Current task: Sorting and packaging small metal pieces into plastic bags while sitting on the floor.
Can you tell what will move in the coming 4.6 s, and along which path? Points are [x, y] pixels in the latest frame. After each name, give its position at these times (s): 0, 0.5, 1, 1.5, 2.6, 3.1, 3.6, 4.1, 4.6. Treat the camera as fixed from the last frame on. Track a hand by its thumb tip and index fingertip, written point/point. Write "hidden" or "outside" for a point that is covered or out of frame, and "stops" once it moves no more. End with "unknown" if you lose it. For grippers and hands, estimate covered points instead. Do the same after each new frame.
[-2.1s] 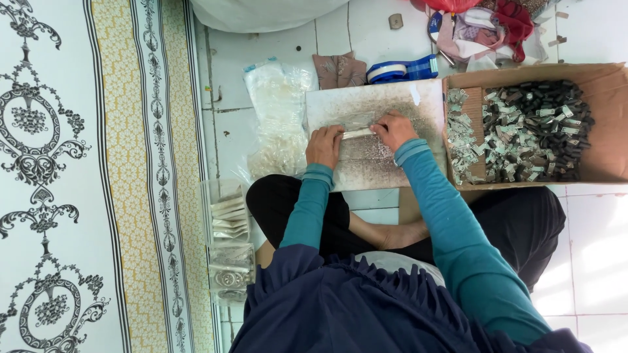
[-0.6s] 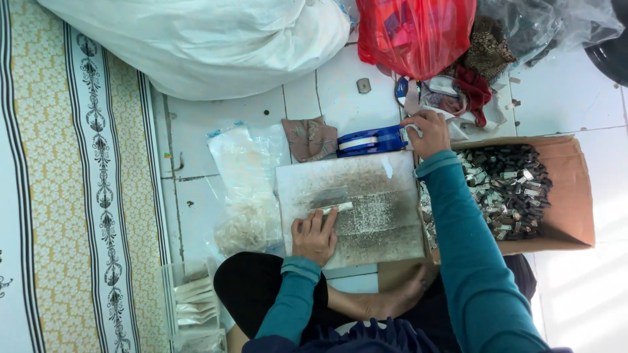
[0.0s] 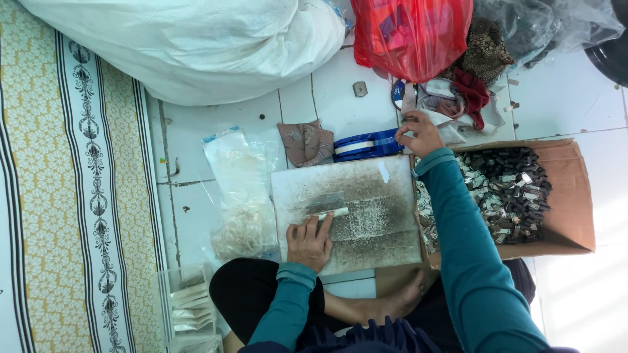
small rolled plastic packet: [332, 213] [331, 213] [331, 213] [331, 214] [323, 220] [333, 224] [316, 230] [211, 299] [200, 279]
left hand: [325, 233]/[332, 215] [325, 233]/[333, 215] [325, 234]/[333, 215] [325, 233]/[332, 217] [327, 237]/[328, 228] [326, 240]/[330, 227] [308, 231]/[309, 227] [195, 296]/[201, 295] [196, 283]/[198, 280]
right hand: [396, 136]/[396, 132] [406, 133]/[406, 121] [415, 130]/[416, 122] [395, 139]/[404, 119] [329, 212]/[316, 173] [349, 222]/[347, 210] [321, 231]/[326, 228] [209, 298]/[210, 289] [203, 292]/[202, 289]

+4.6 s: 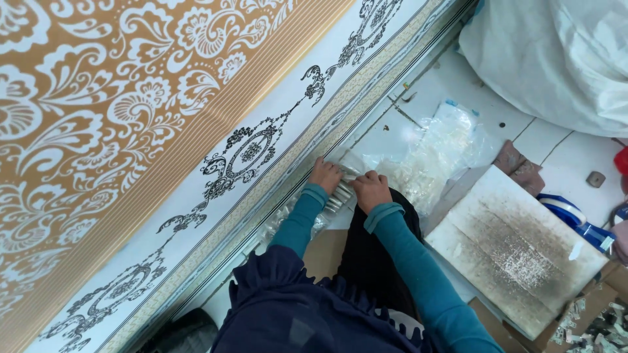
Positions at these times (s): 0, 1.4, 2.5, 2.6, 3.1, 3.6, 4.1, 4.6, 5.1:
brown cloth scrap: [519, 167] [532, 163] [492, 262] [495, 249] [526, 267] [530, 265] [521, 244] [516, 245] [555, 267]
left hand: [335, 177]/[338, 176] [479, 209]/[495, 210] [463, 257]/[477, 241] [475, 238]/[478, 218] [517, 242]/[508, 219] [502, 237]/[499, 220] [496, 242]/[497, 236] [563, 277]/[554, 262] [572, 287]/[558, 249]
right hand: [354, 187]/[352, 184] [567, 157]/[536, 159] [552, 312]/[534, 272] [555, 325]/[538, 278] [590, 311]/[535, 268] [598, 306]/[556, 260] [538, 260]/[558, 247] [477, 245]/[495, 241] [494, 265]/[518, 263]

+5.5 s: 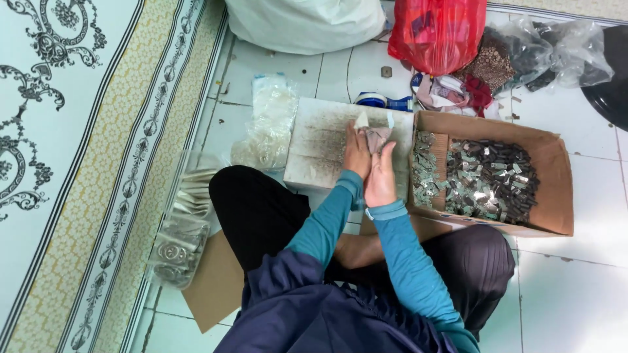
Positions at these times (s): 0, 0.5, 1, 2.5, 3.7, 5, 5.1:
brown cloth scrap: [374, 135] [363, 144] [369, 143] [374, 124] [326, 72] [347, 77] [347, 77]
left hand: [363, 130]/[352, 122] [366, 133]/[354, 128] [351, 142]/[351, 142] [373, 97]/[367, 118] [339, 56]/[318, 66] [423, 177]/[425, 175] [423, 178]/[428, 174]
right hand: [358, 150]/[370, 144] [380, 128]/[373, 132] [380, 144]/[364, 140] [427, 153]/[388, 137] [365, 123]/[362, 121] [439, 180]/[442, 174] [439, 180]/[442, 177]

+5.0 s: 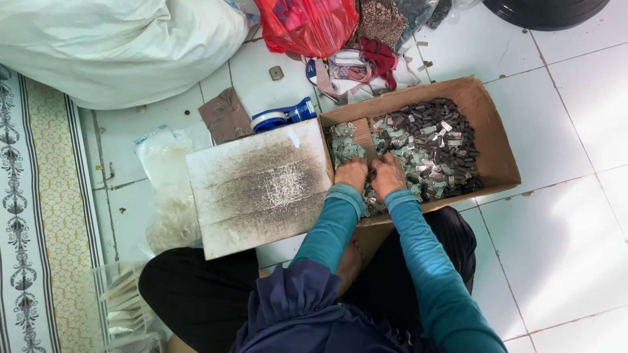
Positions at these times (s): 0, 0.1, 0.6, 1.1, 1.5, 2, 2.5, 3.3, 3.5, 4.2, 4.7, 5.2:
small greenish metal piece: hidden hidden hidden hidden hidden hidden hidden [341, 168] [295, 172] [258, 169] stops
left hand: [357, 180]/[359, 175] [357, 181]/[361, 173] [360, 183]/[362, 169] [359, 176]/[356, 178] [355, 183]/[354, 172] [362, 173]/[365, 169] [355, 163]/[362, 152] [347, 172]/[349, 157] [301, 175]/[298, 162] [371, 170]/[374, 166] [364, 170]/[363, 169] [315, 171]/[313, 170]
right hand: [372, 178]/[374, 169] [372, 178]/[374, 173] [374, 181]/[372, 180] [367, 183]/[363, 178] [356, 201]/[363, 184] [373, 177]/[372, 165] [364, 185]/[363, 175] [346, 168]/[348, 161] [301, 173]/[298, 164] [370, 167]/[371, 157] [372, 166]/[369, 161] [318, 164]/[312, 146]

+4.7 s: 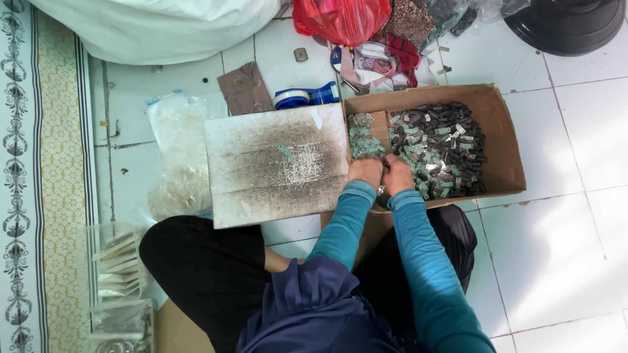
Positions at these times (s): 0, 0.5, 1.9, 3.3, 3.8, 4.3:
left hand: [374, 171]/[373, 170] [334, 165]/[331, 164] [365, 186]/[361, 184] [368, 165]/[374, 163] [268, 147]/[270, 139] [362, 164]/[369, 161]
right hand: [382, 168]/[379, 163] [339, 158]/[337, 140] [371, 189]/[372, 185] [361, 174]/[363, 167] [291, 159]/[291, 146] [380, 172]/[378, 163]

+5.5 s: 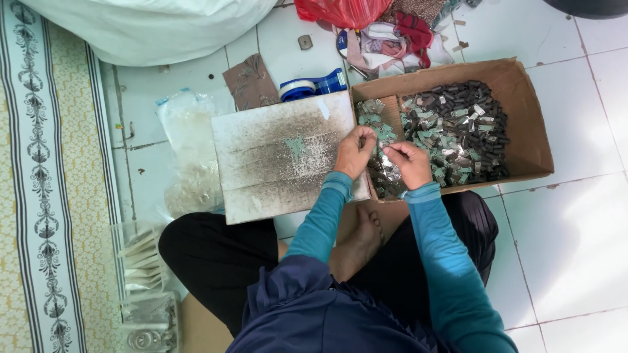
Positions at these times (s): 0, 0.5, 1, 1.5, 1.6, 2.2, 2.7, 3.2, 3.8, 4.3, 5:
left hand: [374, 137]/[375, 140] [286, 143]/[282, 136] [379, 140]/[387, 137] [376, 146]/[381, 144] [376, 144]/[384, 137] [371, 135]/[374, 132] [280, 143]/[280, 132] [373, 150]/[381, 147] [372, 163]/[373, 155] [383, 165]/[381, 165] [378, 138]/[390, 134]
right hand: [382, 148]/[384, 146] [315, 156]/[316, 149] [388, 149]/[390, 145] [382, 158]/[382, 157] [387, 154]/[386, 153] [381, 151]/[378, 149] [319, 150]/[314, 142] [403, 150]/[399, 146] [387, 170]/[385, 164] [386, 170]/[384, 166] [384, 177]/[376, 176]

